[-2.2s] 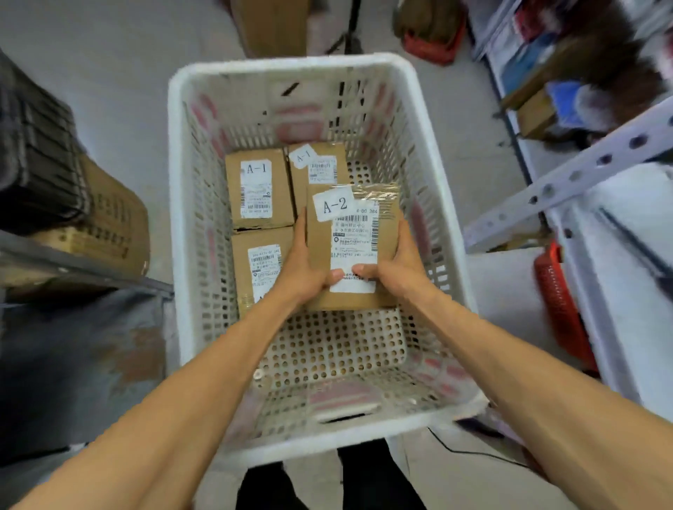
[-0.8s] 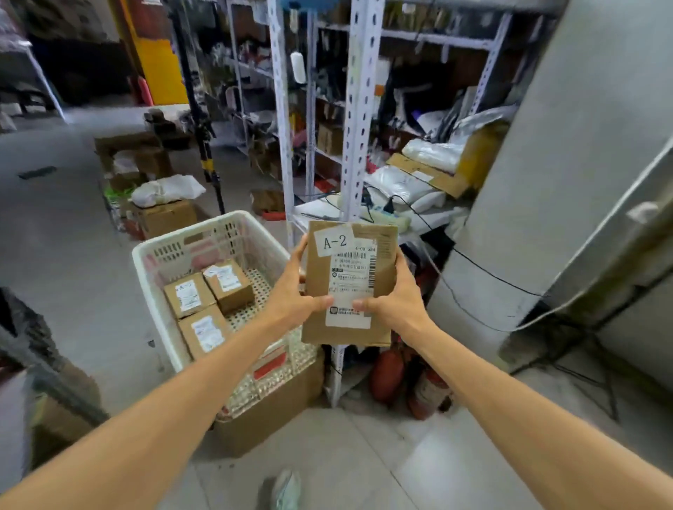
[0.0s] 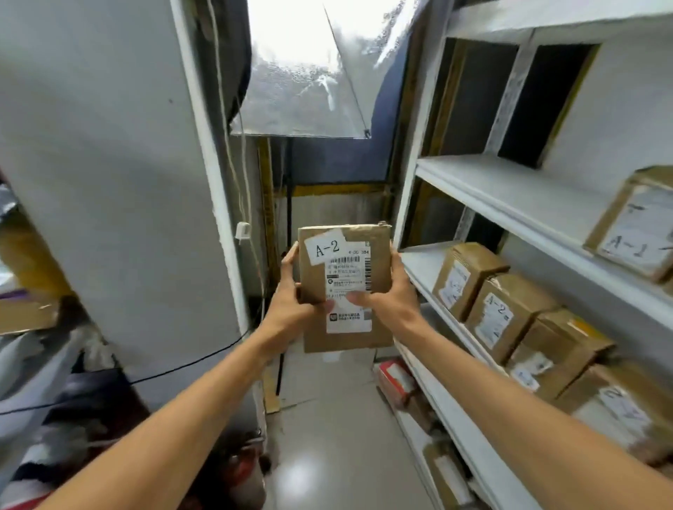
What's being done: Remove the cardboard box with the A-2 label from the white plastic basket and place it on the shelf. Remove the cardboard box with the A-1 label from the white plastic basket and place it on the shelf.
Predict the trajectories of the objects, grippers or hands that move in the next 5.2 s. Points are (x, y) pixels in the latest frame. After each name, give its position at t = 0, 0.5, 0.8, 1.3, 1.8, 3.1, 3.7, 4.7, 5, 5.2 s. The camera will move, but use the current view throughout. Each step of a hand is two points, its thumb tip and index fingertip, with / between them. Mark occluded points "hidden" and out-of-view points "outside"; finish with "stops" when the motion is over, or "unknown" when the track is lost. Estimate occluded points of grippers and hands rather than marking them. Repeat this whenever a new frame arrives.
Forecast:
cardboard box labeled A-2: (346, 287) (405, 276) (406, 250) (408, 242) (423, 239) (430, 245) stops
left hand: (334, 305)/(302, 241) (401, 281)/(377, 240) (401, 251)/(386, 223) (402, 236)/(395, 221) (414, 238)/(414, 222) (335, 244)/(327, 235) outside unknown
right hand: (344, 294)/(384, 241) (406, 279)/(433, 253) (406, 251)/(429, 232) (406, 246)/(437, 233) (424, 241)/(454, 237) (349, 246)/(345, 237) outside outside outside outside

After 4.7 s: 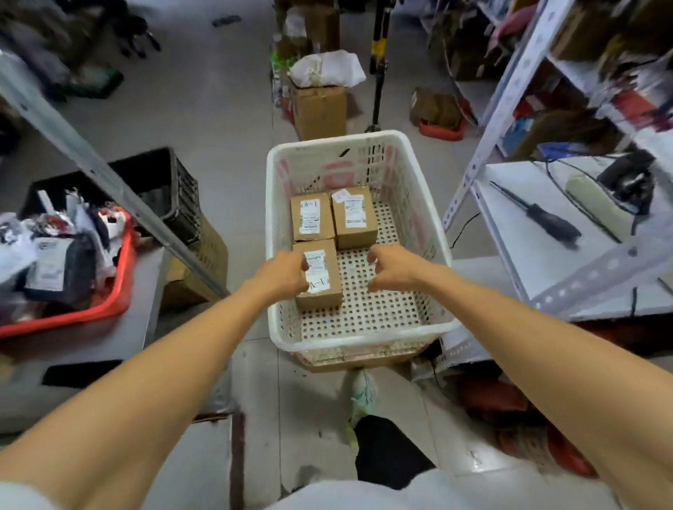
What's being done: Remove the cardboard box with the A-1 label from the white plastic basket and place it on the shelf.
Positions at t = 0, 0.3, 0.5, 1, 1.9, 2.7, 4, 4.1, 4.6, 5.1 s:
cardboard box with A-1 at the bottom of its label: (317, 273) (317, 273) (317, 273) (316, 267) (360, 280) (388, 134) hidden hidden hidden hidden
left hand: (306, 283)/(306, 267) (304, 265)/(306, 254) (307, 272)/(310, 260) (315, 274)/(310, 263) (352, 282)/(334, 258) (362, 147)/(342, 80) unknown
right hand: (366, 286)/(367, 259) (355, 266)/(356, 252) (339, 269)/(344, 258) (313, 270)/(332, 258) (359, 284)/(374, 267) (387, 148)/(432, 107) unknown

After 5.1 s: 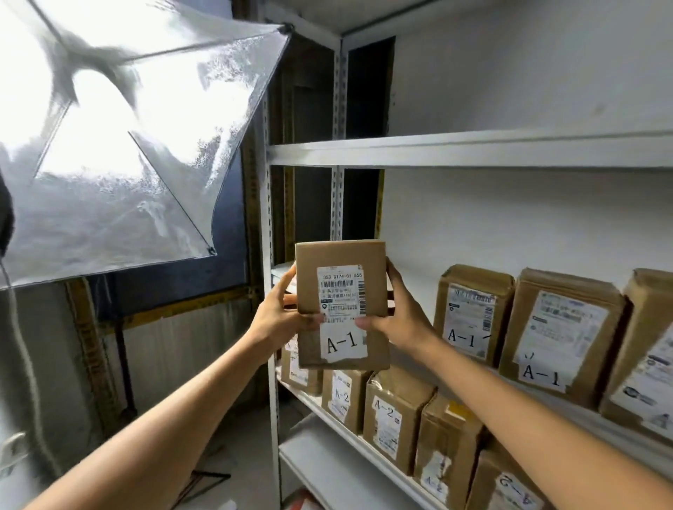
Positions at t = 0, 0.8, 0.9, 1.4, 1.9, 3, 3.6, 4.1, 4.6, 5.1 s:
cardboard box with A-1 at the bottom of its label: (342, 305) (387, 284) (391, 284) (414, 284) (408, 279) hidden hidden hidden hidden hidden
left hand: (322, 319)/(302, 263) (359, 285)/(352, 244) (363, 285)/(356, 245) (388, 289)/(386, 254) (366, 298)/(366, 271) unknown
right hand: (355, 321)/(383, 257) (384, 291)/(416, 248) (389, 285)/(421, 245) (419, 267)/(415, 231) (375, 252)/(377, 239) unknown

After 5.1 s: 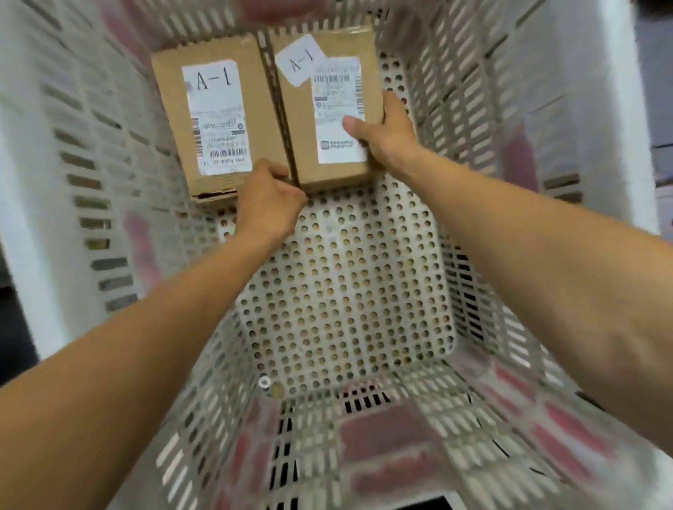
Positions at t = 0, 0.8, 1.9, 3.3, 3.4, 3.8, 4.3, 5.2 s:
cardboard box with a tilted A-1 sticker: (330, 108) (368, 265) hidden hidden hidden hidden hidden hidden
left hand: (287, 194)/(288, 174) (352, 283)/(300, 214) unknown
right hand: (343, 126)/(365, 107) (377, 294)/(408, 214) unknown

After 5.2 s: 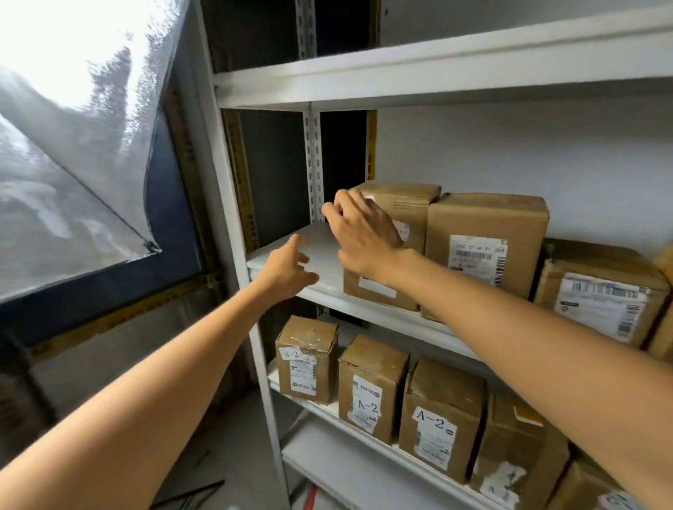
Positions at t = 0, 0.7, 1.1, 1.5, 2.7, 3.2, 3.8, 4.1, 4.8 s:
left hand: (319, 276)/(310, 241) outside unknown
right hand: (349, 239)/(331, 211) outside unknown

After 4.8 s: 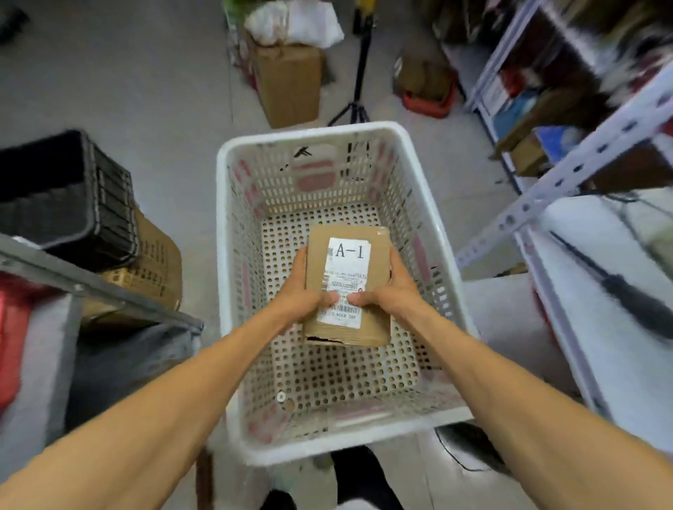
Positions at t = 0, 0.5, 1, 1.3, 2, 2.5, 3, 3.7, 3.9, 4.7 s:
cardboard box with A-1 at the top of its label: (348, 284) (380, 336) hidden hidden hidden hidden hidden hidden hidden hidden
left hand: (338, 299)/(309, 242) (334, 349)/(290, 167) unknown
right hand: (350, 305)/(372, 248) (390, 396)/(477, 223) unknown

